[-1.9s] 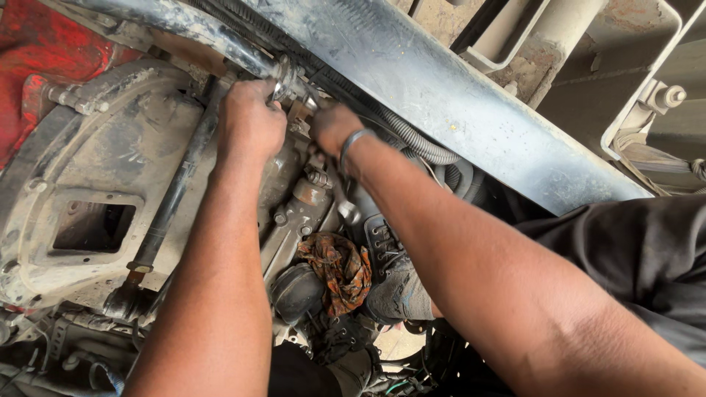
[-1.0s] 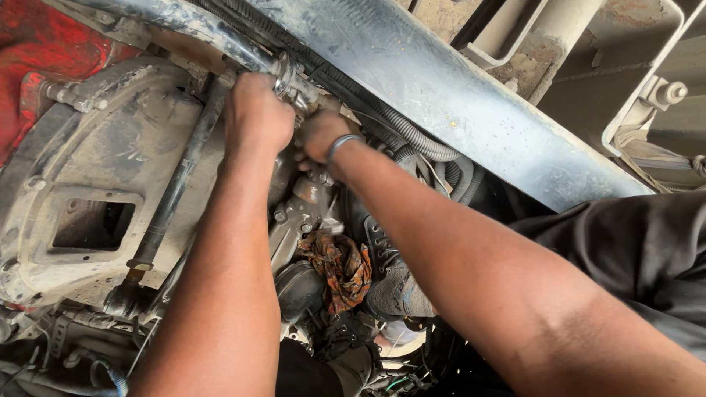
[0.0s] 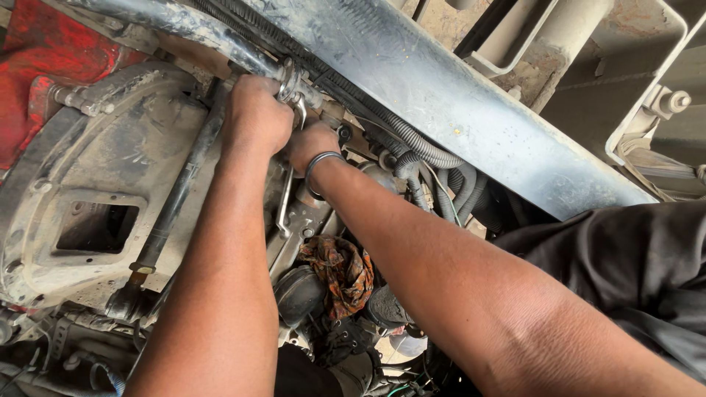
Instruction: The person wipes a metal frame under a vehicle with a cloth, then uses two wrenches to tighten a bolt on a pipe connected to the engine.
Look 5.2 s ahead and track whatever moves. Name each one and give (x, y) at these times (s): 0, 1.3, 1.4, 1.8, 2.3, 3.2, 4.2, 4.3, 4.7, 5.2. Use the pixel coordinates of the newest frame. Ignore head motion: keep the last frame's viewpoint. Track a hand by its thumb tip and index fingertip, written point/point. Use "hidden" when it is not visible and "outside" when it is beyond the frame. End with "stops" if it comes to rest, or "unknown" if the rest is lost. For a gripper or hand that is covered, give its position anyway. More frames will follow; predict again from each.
long offset ring wrench: (290, 168) (334, 153) (326, 164) (293, 165) (315, 162) (291, 165) (306, 165) (305, 165) (286, 165) (328, 154)
right hand: (284, 144)/(301, 136) (311, 121)/(307, 133) (310, 128)/(304, 139) (287, 131)/(282, 139) (305, 132)/(300, 141) (282, 139)/(281, 148) (295, 139)/(290, 152) (290, 143)/(294, 154) (275, 135)/(272, 144) (308, 119)/(300, 125)

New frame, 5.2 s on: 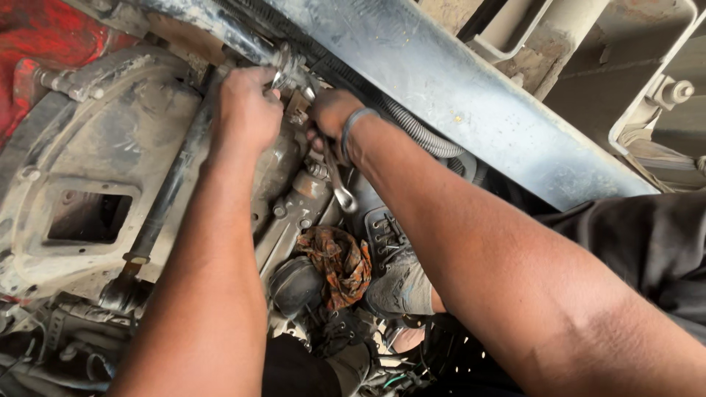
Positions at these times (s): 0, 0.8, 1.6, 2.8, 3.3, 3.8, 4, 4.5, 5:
long offset ring wrench: (328, 147) (301, 155) (294, 154) (340, 139) (300, 157) (329, 149) (313, 154) (334, 132) (308, 151)
short steel wrench: (270, 88) (280, 80) (283, 70) (276, 91) (285, 76) (269, 93) (280, 79) (268, 87) (278, 77)
left hand: (274, 88)/(273, 67) (282, 97)/(282, 94) (292, 93)/(287, 89) (281, 107)/(274, 66) (290, 94)/(284, 86) (268, 105)/(271, 70) (286, 98)/(281, 94) (267, 106)/(269, 64) (285, 94)/(283, 77)
right hand: (308, 110)/(300, 116) (292, 123)/(286, 141) (293, 129)/(288, 140) (309, 115)/(308, 125) (291, 136)/(290, 147) (313, 109)/(304, 120) (297, 136)/(293, 131) (307, 109)/(303, 119) (299, 125)/(295, 137)

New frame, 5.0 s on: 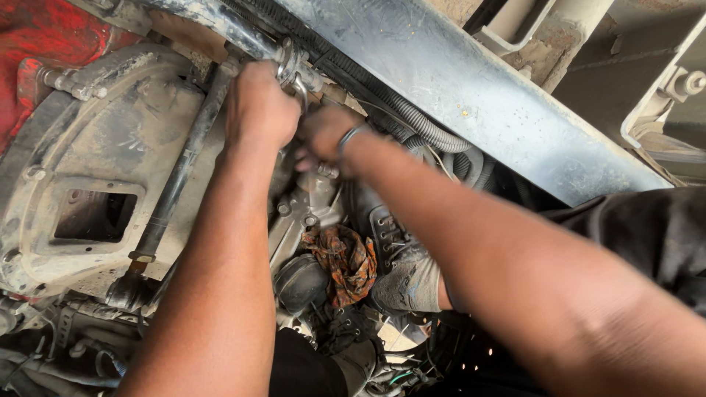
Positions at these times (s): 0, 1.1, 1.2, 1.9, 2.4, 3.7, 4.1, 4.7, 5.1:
long offset ring wrench: (309, 152) (332, 143) (326, 153) (335, 130) (296, 152) (319, 154) (319, 152) (299, 158) (292, 158)
left hand: (285, 96)/(283, 79) (276, 98)/(270, 63) (282, 93)/(282, 75) (272, 104)/(270, 66) (277, 97)/(285, 90) (276, 100)/(277, 87) (277, 97)/(273, 63) (282, 102)/(282, 90) (278, 101)/(284, 85)
right hand: (300, 127)/(296, 139) (314, 116)/(306, 119) (316, 126)/(309, 137) (317, 105)/(310, 121) (296, 127)/(286, 138) (309, 133)/(306, 139) (302, 124)/(300, 137) (293, 155)/(290, 154) (292, 139)/(288, 126)

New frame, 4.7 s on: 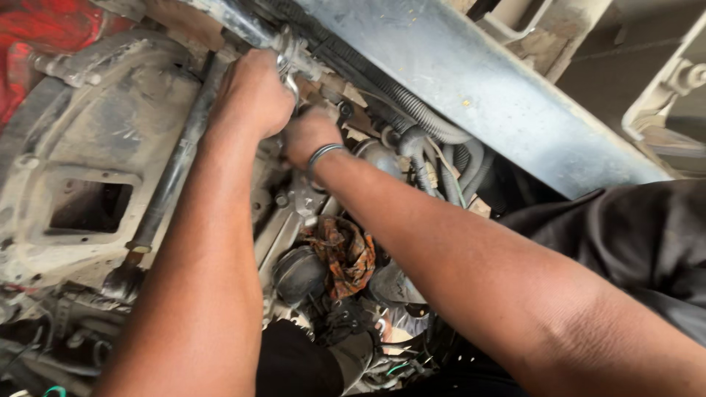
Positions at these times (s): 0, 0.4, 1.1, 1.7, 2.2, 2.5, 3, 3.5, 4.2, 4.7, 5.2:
long offset ring wrench: (298, 147) (291, 146) (322, 143) (340, 110) (292, 142) (339, 115) (301, 146) (298, 141) (294, 139) (328, 140) (342, 113)
short steel wrench: (280, 68) (278, 72) (275, 72) (271, 71) (277, 62) (264, 72) (281, 59) (284, 60) (280, 65) (274, 70) (270, 69)
left hand: (280, 88)/(280, 75) (275, 86)/(281, 70) (279, 82)/(275, 55) (274, 79)/(271, 47) (277, 81)/(280, 75) (269, 79)/(263, 46) (285, 84)/(280, 79) (284, 77)/(284, 67) (277, 79)/(281, 55) (278, 84)/(274, 47) (273, 84)/(269, 47)
right hand: (292, 143)/(289, 142) (291, 127)/(286, 114) (312, 131)/(316, 140) (312, 95)/(314, 107) (285, 129)/(288, 119) (316, 100)/(310, 109) (294, 127)/(289, 125) (289, 125)/(295, 118) (279, 118)/(286, 116) (310, 118)/(307, 122) (310, 101)/(312, 112)

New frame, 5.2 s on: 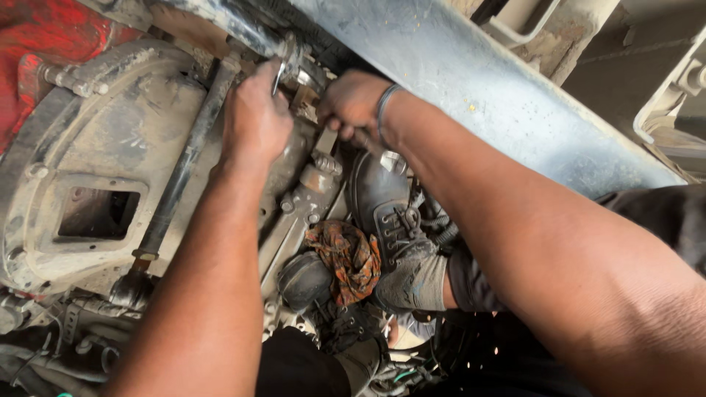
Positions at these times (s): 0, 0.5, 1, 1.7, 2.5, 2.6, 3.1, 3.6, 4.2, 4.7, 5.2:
long offset ring wrench: (346, 124) (299, 150) (334, 132) (298, 152) (337, 153) (321, 153) (311, 147) (320, 150) (343, 123) (305, 150) (349, 123)
left hand: (278, 97)/(275, 61) (284, 86)/(287, 78) (275, 99)/(276, 63) (285, 89)/(283, 83) (275, 94)/(272, 57) (281, 87)/(281, 59) (281, 97)/(278, 63) (277, 91)/(278, 62) (281, 99)/(276, 63) (285, 93)/(285, 70) (278, 104)/(280, 72)
right hand: (315, 113)/(317, 123) (298, 130)/(295, 127) (310, 111)/(306, 121) (286, 136)/(289, 138) (320, 124)/(315, 135) (308, 133)/(304, 141) (300, 121)/(297, 133) (310, 127)/(308, 135) (314, 104)/(316, 115) (299, 142)/(301, 127) (325, 111)/(326, 125)

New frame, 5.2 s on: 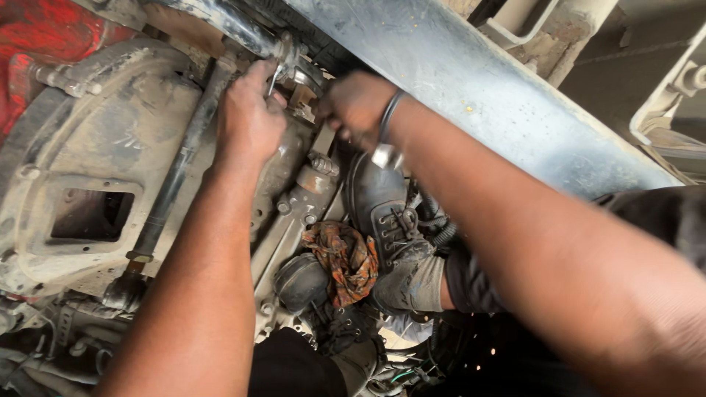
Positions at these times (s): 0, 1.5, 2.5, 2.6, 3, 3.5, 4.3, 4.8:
long offset ring wrench: (343, 120) (326, 142) (330, 149) (311, 147) (313, 149) (334, 119) (303, 142) (323, 145)
left hand: (270, 101)/(271, 68) (268, 93)/(270, 51) (276, 101)/(271, 58) (274, 99)/(267, 57) (271, 108)/(269, 59) (269, 101)/(269, 53) (271, 102)/(270, 64) (278, 101)/(274, 61)
right hand: (318, 109)/(320, 122) (312, 135)/(316, 138) (319, 139)/(314, 131) (308, 153)/(309, 129) (295, 137)/(292, 139) (329, 128)/(321, 141) (293, 170)/(289, 162) (319, 162)/(311, 164)

